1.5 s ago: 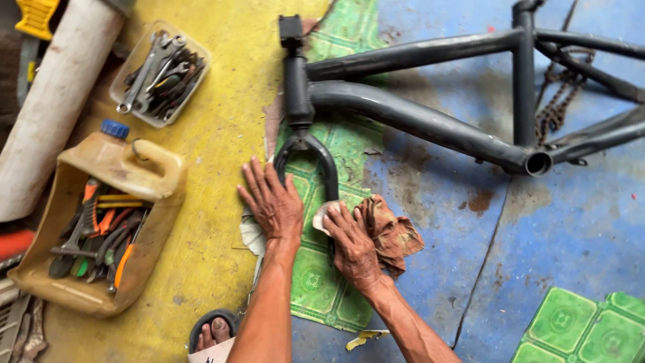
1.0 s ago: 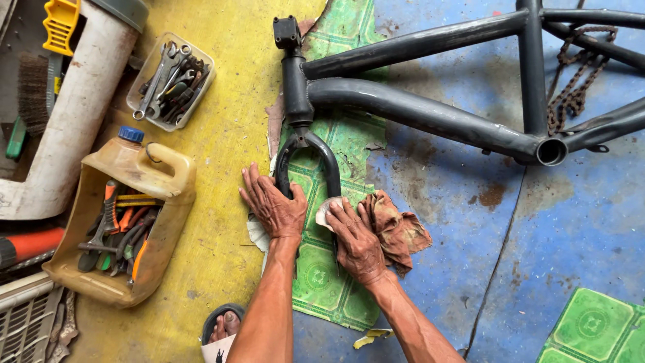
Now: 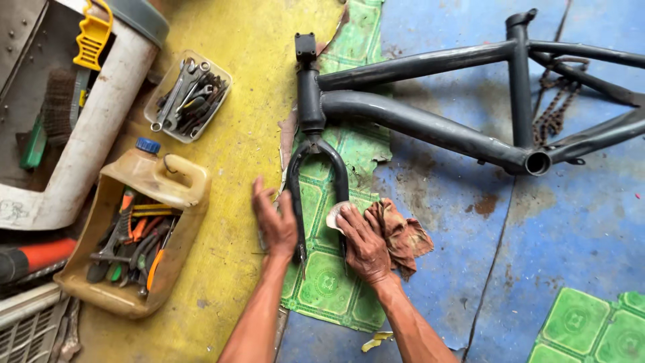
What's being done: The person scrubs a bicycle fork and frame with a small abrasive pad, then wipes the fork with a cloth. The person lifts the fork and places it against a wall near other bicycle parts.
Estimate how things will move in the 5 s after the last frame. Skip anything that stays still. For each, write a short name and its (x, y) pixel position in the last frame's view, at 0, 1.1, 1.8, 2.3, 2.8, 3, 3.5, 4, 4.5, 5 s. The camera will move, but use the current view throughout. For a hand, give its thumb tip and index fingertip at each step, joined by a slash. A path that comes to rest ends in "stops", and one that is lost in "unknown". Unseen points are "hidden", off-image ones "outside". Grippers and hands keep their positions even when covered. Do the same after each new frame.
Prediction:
small round whitish abrasive pad: (339, 216) (343, 197) (347, 209) (347, 220) (347, 220) (340, 168) (340, 171) (337, 178) (340, 166) (342, 180)
left hand: (285, 189)/(274, 182) (309, 206)/(293, 186) stops
right hand: (351, 235)/(339, 217) (358, 217)/(344, 197) (354, 226)/(347, 208) (355, 239)/(346, 219) (355, 238)/(347, 219) (354, 193)/(341, 172) (356, 196)/(343, 177) (353, 198)/(339, 183) (356, 191)/(341, 180) (363, 204)/(342, 195)

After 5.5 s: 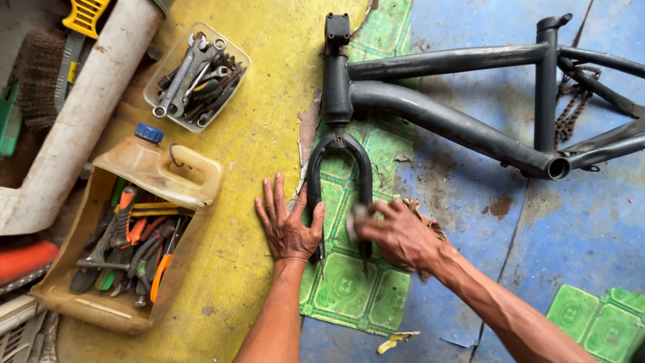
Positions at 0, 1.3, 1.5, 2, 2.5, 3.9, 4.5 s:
small round whitish abrasive pad: (357, 224) (361, 220) (361, 181) (356, 199) (357, 182) (367, 182) (359, 169)
right hand: (385, 236)/(362, 236) (375, 236)/(362, 221) (361, 211)/(363, 189) (363, 217)/(359, 192) (365, 201)/(360, 177) (373, 196)/(369, 174) (366, 187)/(360, 164)

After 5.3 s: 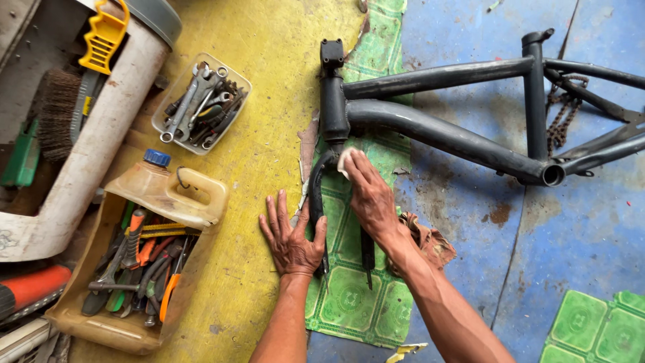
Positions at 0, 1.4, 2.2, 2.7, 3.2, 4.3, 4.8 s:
small round whitish abrasive pad: (347, 162) (362, 226) (359, 188) (361, 199) (361, 210) (360, 201) (364, 220)
right hand: (356, 180)/(347, 160) (369, 240)/(363, 216) (368, 209)/(361, 185) (367, 218)/(362, 196) (368, 228)/(363, 205) (371, 222)/(361, 202) (369, 238)/(363, 216)

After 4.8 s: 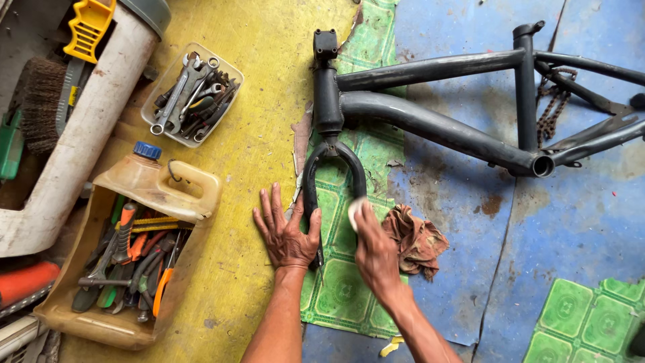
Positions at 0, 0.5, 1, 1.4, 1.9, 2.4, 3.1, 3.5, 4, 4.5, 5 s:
small round whitish abrasive pad: (358, 213) (358, 222) (345, 161) (341, 152) (358, 229) (359, 230) (357, 195) (354, 179) (324, 229) (350, 315) (350, 315)
reddish-brown cloth rag: (415, 241) (415, 241) (415, 241) (415, 241) (415, 241) (415, 241) (415, 241) (415, 241) (415, 241) (400, 234) (343, 162)
left hand: (317, 209)/(302, 189) (318, 211)/(303, 191) (317, 211)/(302, 191) (318, 211)/(302, 191) (318, 210)/(303, 189) (317, 209)/(302, 191) (319, 209)/(304, 190) (305, 205)/(301, 187) (306, 205)/(287, 185) stops
right hand: (363, 231)/(357, 209) (365, 237)/(359, 214) (356, 180)/(347, 161) (352, 167)/(341, 152) (368, 250)/(360, 228) (367, 247)/(361, 223) (367, 214)/(360, 189) (364, 197)/(355, 178) (343, 245)/(329, 230) (413, 253)/(406, 228) (352, 175)/(359, 141)

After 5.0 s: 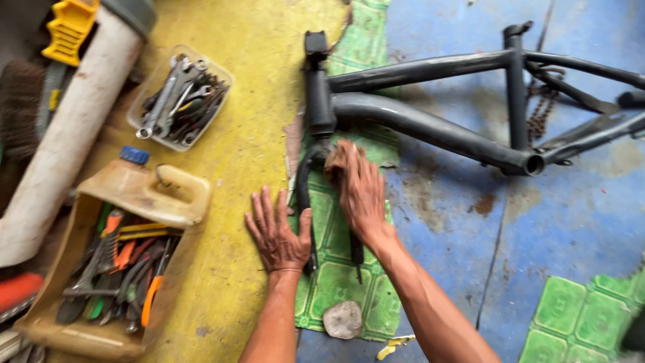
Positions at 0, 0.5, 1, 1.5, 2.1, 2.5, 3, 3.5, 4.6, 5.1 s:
reddish-brown cloth rag: (337, 163) (358, 244) (349, 218) (409, 221) stops
left hand: (307, 208)/(280, 189) (302, 209)/(278, 189) (299, 211)/(277, 190) (301, 214)/(278, 194) (305, 223)/(279, 201) (309, 227)/(282, 204) (307, 223)/(282, 201) (305, 219)/(280, 197) stops
right hand: (345, 177)/(352, 143) (367, 242)/(366, 252) (351, 255)/(343, 230) (342, 181)/(348, 173) (344, 183)/(356, 178) (345, 190)/(352, 174) (345, 186)/(357, 177) (343, 181)/(355, 169) (343, 177)/(348, 154) (343, 175)/(354, 164)

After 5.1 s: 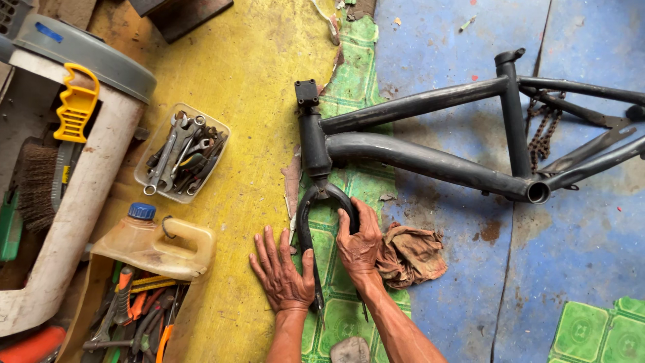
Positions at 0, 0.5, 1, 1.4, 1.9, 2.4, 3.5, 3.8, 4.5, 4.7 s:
reddish-brown cloth rag: (411, 255) (411, 255) (411, 255) (411, 255) (411, 255) (411, 255) (355, 212) (358, 230) (349, 209) (349, 230)
right hand: (344, 210)/(354, 198) (347, 210)/(352, 199) (349, 208)/(355, 198) (350, 206)/(356, 197) (350, 207)/(356, 197) (350, 207)/(357, 194) (355, 227)/(355, 205) (362, 245)/(352, 226) (359, 231)/(348, 206) (357, 245)/(349, 219)

